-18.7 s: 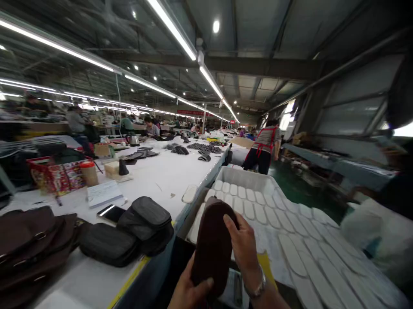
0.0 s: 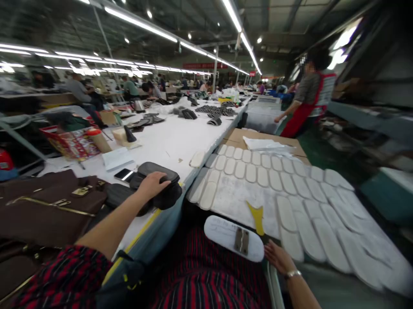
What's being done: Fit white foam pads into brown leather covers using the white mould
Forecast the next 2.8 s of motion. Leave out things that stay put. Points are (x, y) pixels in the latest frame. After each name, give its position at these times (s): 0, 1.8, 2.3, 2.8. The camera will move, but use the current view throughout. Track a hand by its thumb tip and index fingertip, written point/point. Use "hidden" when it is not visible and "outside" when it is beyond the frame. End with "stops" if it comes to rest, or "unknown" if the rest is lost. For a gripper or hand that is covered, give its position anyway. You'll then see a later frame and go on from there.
brown leather cover with metal buckle: (58, 196) (23, 208) (117, 217) (247, 230)
left hand: (169, 181)/(166, 176) (93, 215)/(81, 203) unknown

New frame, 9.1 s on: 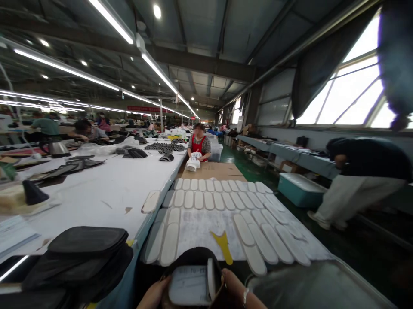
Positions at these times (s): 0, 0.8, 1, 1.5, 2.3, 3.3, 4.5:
brown leather cover with metal buckle: (194, 276) (193, 275) (192, 275) (200, 269) (199, 263) (202, 262) (202, 274)
white oval mould with metal hinge: (192, 284) (194, 279) (192, 280) (201, 279) stops
left hand: (176, 270)/(177, 277) (174, 273)/(179, 275) (175, 272)/(179, 275) (180, 274)/(182, 276) (174, 285)/(170, 288) (181, 260)/(184, 264) (191, 268)/(192, 262)
right hand: (218, 269)/(224, 274) (216, 271)/(229, 279) (216, 272)/(222, 274) (229, 272)/(231, 276) (228, 274)/(227, 276) (230, 264)/(223, 268) (223, 276)/(223, 264)

